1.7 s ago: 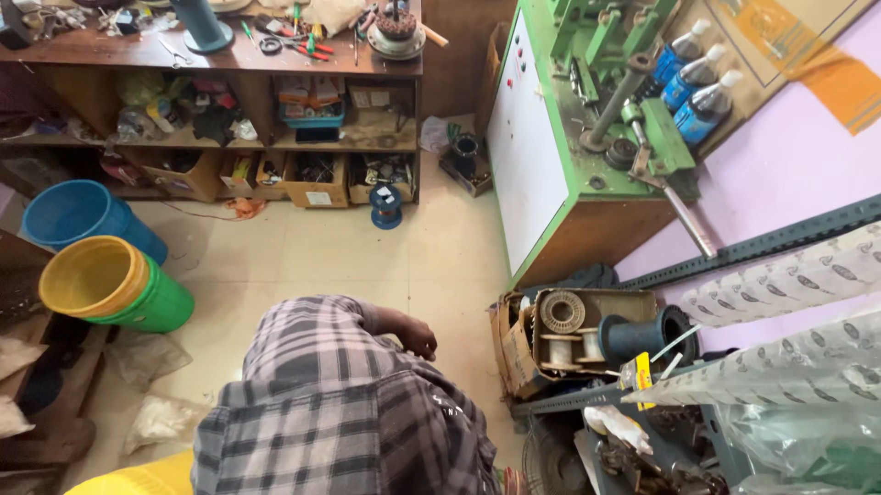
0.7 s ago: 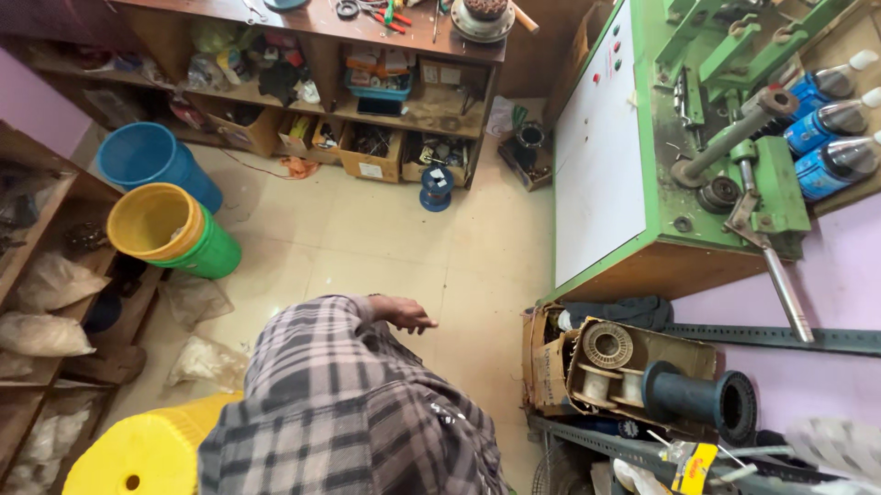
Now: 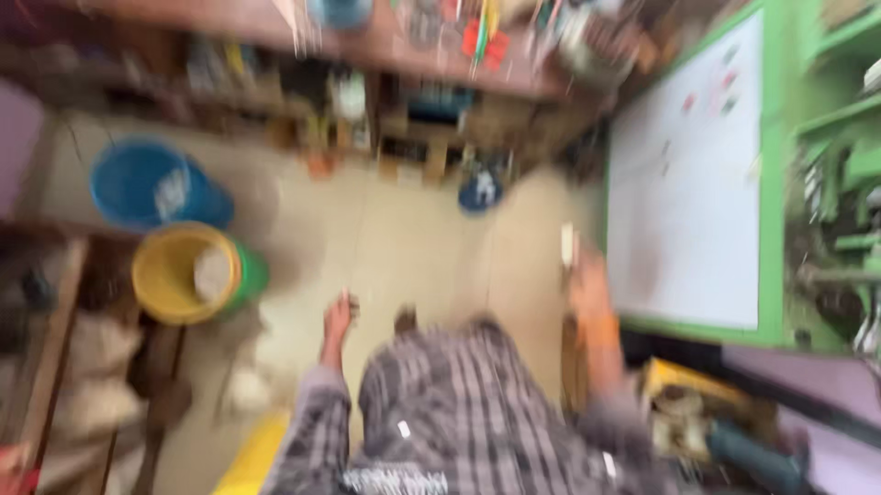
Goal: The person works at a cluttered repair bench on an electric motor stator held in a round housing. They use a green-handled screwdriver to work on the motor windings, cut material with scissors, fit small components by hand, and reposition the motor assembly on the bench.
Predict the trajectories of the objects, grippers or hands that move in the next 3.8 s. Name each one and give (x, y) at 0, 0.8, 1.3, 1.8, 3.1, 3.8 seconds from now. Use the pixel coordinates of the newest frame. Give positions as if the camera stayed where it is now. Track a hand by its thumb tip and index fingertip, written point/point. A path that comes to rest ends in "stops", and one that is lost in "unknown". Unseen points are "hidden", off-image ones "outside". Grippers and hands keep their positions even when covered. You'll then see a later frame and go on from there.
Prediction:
small cream-colored packet: (569, 246) outside outside hidden hidden hidden
left hand: (362, 289)/(371, 307) (287, 144)/(293, 155) (275, 117)/(270, 129) (258, 49)/(256, 44) outside outside
right hand: (572, 260)/(574, 240) outside outside unknown

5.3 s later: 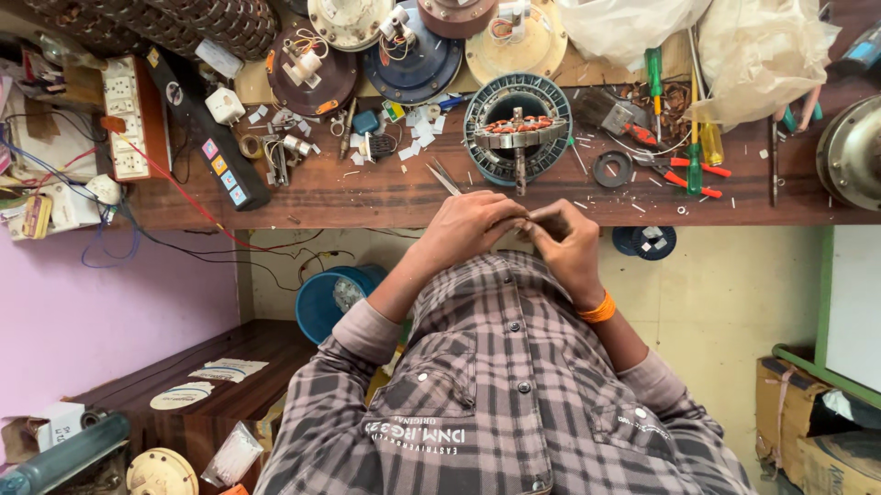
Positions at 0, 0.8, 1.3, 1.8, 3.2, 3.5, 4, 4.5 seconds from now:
copper-wound motor stator with shaft: (519, 133) (530, 132) (516, 111) (518, 118) (520, 118) (530, 125) (520, 124) (527, 129)
small white insulation paper piece: hidden (555, 164) (536, 108) (527, 140) (543, 121) (539, 128) hidden hidden
left hand: (519, 230)/(523, 216) (518, 160)/(537, 107) (516, 130)/(526, 77) (519, 125)/(527, 92) (531, 130)/(542, 95) (533, 137)/(536, 112) (522, 130)/(512, 114) (525, 136)/(518, 120)
right hand: (530, 223)/(533, 219) (563, 165)/(564, 162) (537, 133)/(541, 133) (531, 138)/(538, 133) (549, 122)/(552, 113) (549, 129)/(551, 124) (540, 120)/(538, 110) (546, 125)/(538, 119)

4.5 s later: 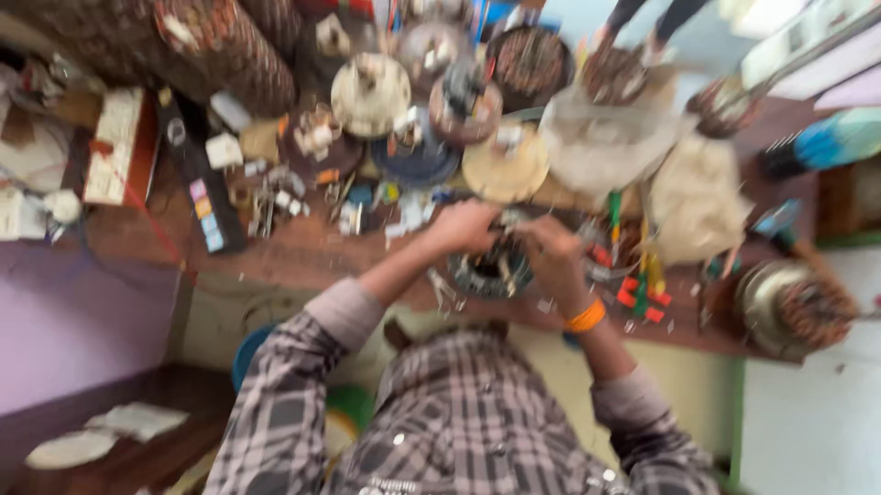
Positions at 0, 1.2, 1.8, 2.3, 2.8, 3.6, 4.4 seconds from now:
copper-wound motor stator with shaft: (504, 231) (494, 235) (484, 256) (488, 255) (487, 254) (500, 249) (512, 258)
left hand: (501, 237)/(497, 221) (492, 245)/(490, 230) (490, 264)/(497, 238) (488, 266)/(491, 247) (487, 268)/(487, 243) (499, 266)/(492, 243) (507, 270)/(498, 253)
right hand: (523, 235)/(518, 229) (517, 250)/(512, 240) (513, 269)/(514, 259) (529, 269)/(534, 262) (516, 264)/(523, 260) (522, 260)/(523, 254) (521, 267)/(523, 262)

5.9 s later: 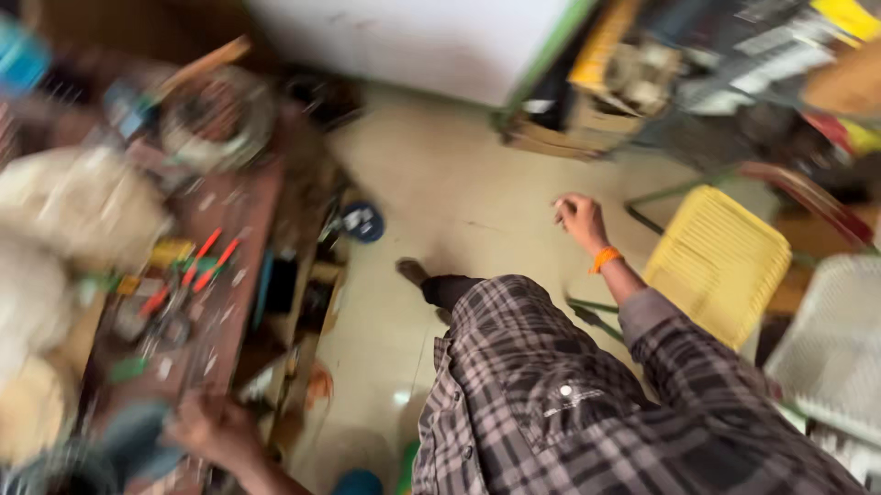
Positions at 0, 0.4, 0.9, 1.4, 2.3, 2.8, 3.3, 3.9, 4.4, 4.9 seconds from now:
small white packet: hidden hidden hidden hidden (379, 56) outside outside hidden hidden hidden
left hand: (218, 393)/(214, 394) (491, 281)/(487, 267) (538, 257)/(531, 253) (673, 166)/(657, 174) (494, 291)/(482, 291) (458, 413)/(464, 408) (318, 460)/(315, 454) (355, 452)/(367, 449) outside outside
right hand: (553, 197)/(548, 201) (857, 181)/(842, 183) outside outside (395, 54)/(395, 58) outside outside outside (197, 357)/(200, 360) (150, 354)/(149, 348)

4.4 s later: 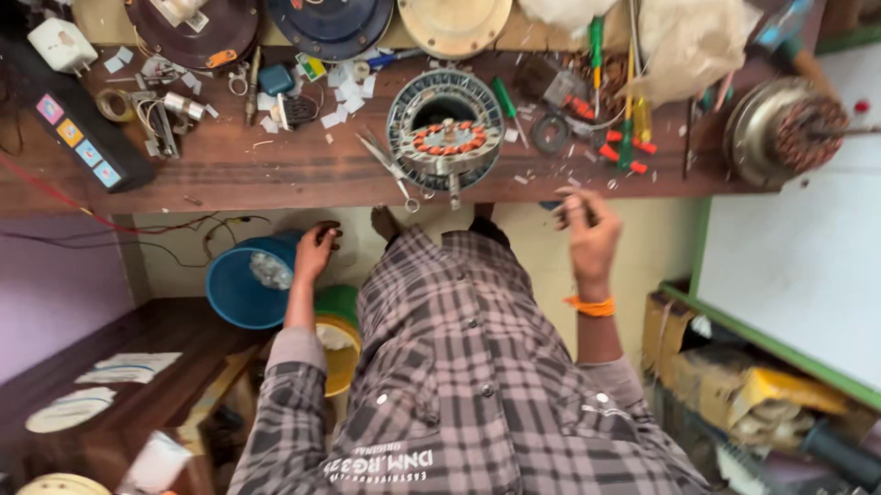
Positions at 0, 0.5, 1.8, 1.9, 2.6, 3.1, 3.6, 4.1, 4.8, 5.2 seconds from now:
copper-wound motor stator with shaft: (449, 142) (449, 142) (466, 109) (468, 106) (465, 92) (462, 92) (468, 92) (462, 92) (470, 103) (475, 97)
green-handled screwdriver: (505, 102) (505, 102) (560, 116) (579, 98) (567, 79) (554, 89) (554, 87) (525, 85) (583, 109) (555, 123)
left hand: (341, 223)/(344, 218) (348, 245)/(351, 237) (473, 118)/(469, 83) (471, 116)/(475, 78) (469, 100)/(474, 66) (462, 100)/(470, 65) (466, 98)/(475, 62) (461, 95)/(468, 60) (455, 111)/(469, 84) (461, 114)/(471, 84)
right hand: (571, 200)/(559, 197) (532, 124)/(536, 119) (550, 108)/(607, 71) (571, 98)/(612, 63) (552, 76)/(575, 54) (540, 85)/(561, 64) (538, 83)/(558, 60) (510, 85)/(528, 69) (566, 106)/(585, 85) (539, 122)/(559, 111)

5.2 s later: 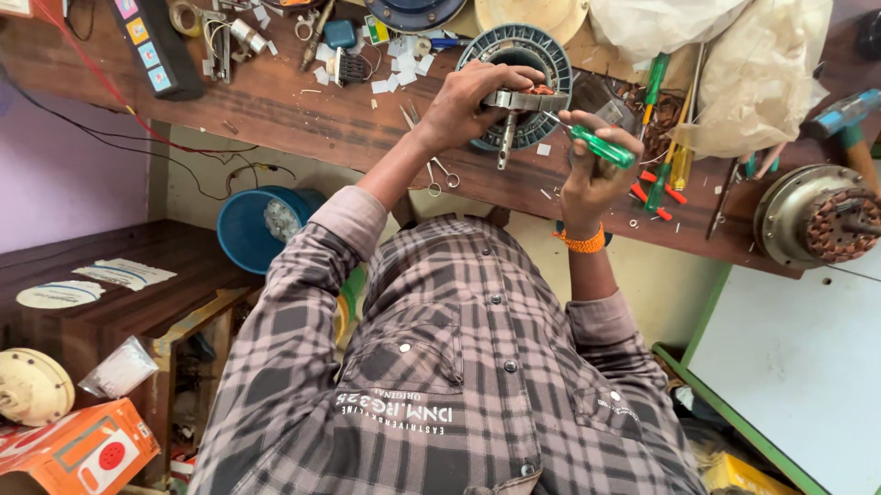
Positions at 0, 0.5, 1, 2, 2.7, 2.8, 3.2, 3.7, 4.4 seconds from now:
green-handled screwdriver: (596, 143) (620, 151) (531, 160) stops
steel scissors: (435, 165) (435, 165) (435, 165) (435, 165) (435, 165) (435, 165) (435, 165) (440, 165) (402, 205)
small white insulation paper piece: (544, 148) (544, 148) (559, 144) hidden hidden (429, 153) (365, 147) (372, 153) (426, 144)
left hand: (508, 114)/(526, 87) (503, 131)/(529, 86) (508, 129)/(526, 97) (422, 178)/(427, 186) (462, 165)/(468, 167) (418, 150)/(419, 152) (358, 145)/(361, 144) (365, 160)/(366, 142) (418, 143)/(422, 134)
right hand: (580, 139)/(602, 134) (587, 144)/(606, 136) (555, 137)/(553, 134) (595, 128)/(598, 123) (541, 211)/(552, 184) (610, 216)/(607, 205) (557, 219)/(549, 209) (470, 194)/(472, 169) (445, 264)/(427, 229)

